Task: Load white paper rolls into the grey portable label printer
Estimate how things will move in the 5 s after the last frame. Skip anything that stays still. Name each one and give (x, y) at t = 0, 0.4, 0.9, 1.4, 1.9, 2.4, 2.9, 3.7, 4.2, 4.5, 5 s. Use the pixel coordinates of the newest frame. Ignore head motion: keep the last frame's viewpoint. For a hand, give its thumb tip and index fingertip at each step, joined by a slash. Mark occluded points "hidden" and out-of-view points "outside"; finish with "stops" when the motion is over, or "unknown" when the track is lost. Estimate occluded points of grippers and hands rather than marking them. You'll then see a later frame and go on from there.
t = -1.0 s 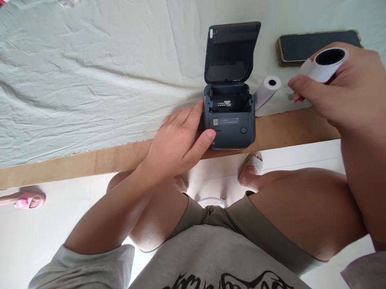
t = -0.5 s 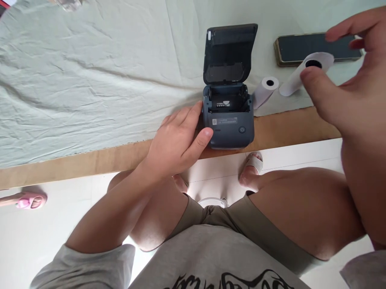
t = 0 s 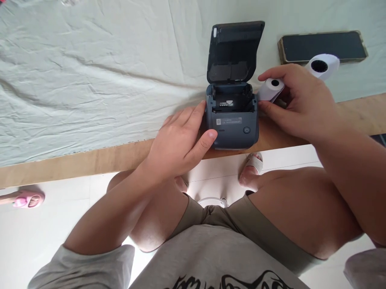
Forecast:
white paper roll with narrow core: (270, 90) (283, 62) (230, 92) (227, 109) (233, 114) (235, 118) (235, 118) (235, 118) (235, 118) (235, 118) (234, 108)
left hand: (219, 131)/(209, 103) (219, 130)/(210, 103) (216, 133)/(209, 105) (219, 137)/(221, 106) (221, 140)/(224, 117) (222, 135)/(219, 103) (222, 153)/(208, 97) (223, 156)/(209, 106) (220, 142)/(206, 103) (222, 142)/(208, 103) (222, 143)/(209, 106)
right hand: (257, 106)/(251, 80) (265, 87)/(279, 59) (236, 92)/(235, 90) (232, 114)/(237, 118) (265, 75)/(275, 26) (237, 97)/(232, 83) (255, 104)/(242, 75) (247, 123)/(230, 89) (242, 107)/(237, 81) (237, 107)/(243, 82) (229, 85)/(229, 86)

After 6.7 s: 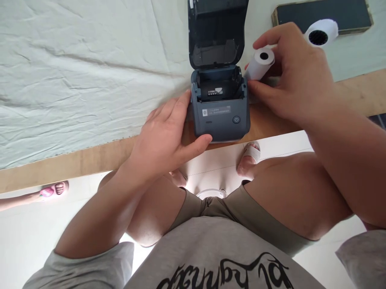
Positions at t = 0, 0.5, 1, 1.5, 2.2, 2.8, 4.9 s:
white paper roll with wide black core: (318, 35) (299, 52) (309, 50) (239, 67) (221, 78) (218, 97) (221, 105)
left hand: (204, 133)/(198, 96) (207, 135)/(193, 96) (206, 134)/(195, 95) (208, 134)/(192, 93) (210, 137)/(197, 93) (209, 116)/(190, 52) (214, 121)/(192, 60)
right hand: (245, 90)/(246, 54) (279, 66)/(278, 33) (284, 67)/(289, 25) (238, 79)/(235, 66) (221, 76)/(222, 80) (231, 103)/(224, 111) unknown

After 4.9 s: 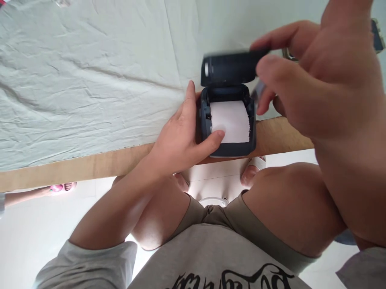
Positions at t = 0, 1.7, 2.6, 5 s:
grey portable label printer: (227, 120) (227, 121) (225, 113) (224, 115)
white paper roll with wide black core: (229, 120) (231, 130) (231, 130) hidden

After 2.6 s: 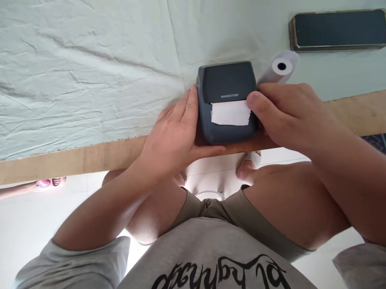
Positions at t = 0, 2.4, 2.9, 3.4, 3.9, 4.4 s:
white paper roll with wide black core: (230, 112) hidden hidden (325, 53) stops
white paper roll with narrow core: (277, 70) (277, 70) (277, 70) (277, 70) (273, 76) (273, 76)
left hand: (221, 148)/(204, 89) (220, 134)/(205, 94) (215, 131)/(203, 93) stops

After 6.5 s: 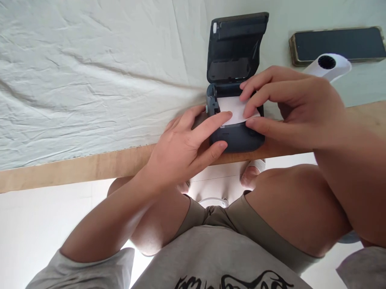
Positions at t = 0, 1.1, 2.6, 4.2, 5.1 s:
white paper roll with wide black core: (324, 70) (324, 70) (324, 70) hidden (313, 74)
white paper roll with narrow core: (235, 110) (275, 92) stops
left hand: (223, 142)/(226, 112) (219, 142)/(223, 104) (228, 151)/(215, 102) (223, 141)/(207, 105) (220, 140)/(204, 105)
right hand: (246, 114)/(244, 118) (242, 99)/(235, 82) (247, 108)/(237, 93) unknown

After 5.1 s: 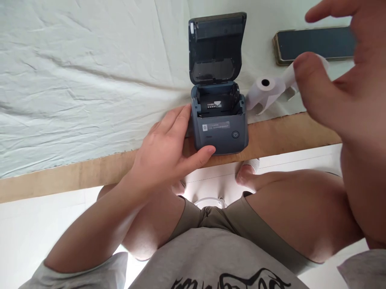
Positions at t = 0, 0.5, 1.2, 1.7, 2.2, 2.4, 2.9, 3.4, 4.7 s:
white paper roll with wide black core: (291, 75) (300, 64) (222, 93) (216, 105) (220, 117) (222, 121) stops
left hand: (205, 144)/(190, 108) (205, 144)/(189, 107) (211, 146)/(194, 108) (211, 146)/(199, 105) (210, 146)/(213, 121) (210, 146)/(213, 122) (207, 145)/(207, 110) (208, 147)/(197, 104) (212, 155)/(191, 104)
right hand: (283, 75)/(278, 35) (275, 84)/(280, 48) (227, 93)/(221, 87) (227, 103)/(219, 112) (248, 72)/outside (274, 56)/outside (227, 105)/(218, 60) (244, 98)/(217, 77) (229, 105)/(223, 89)

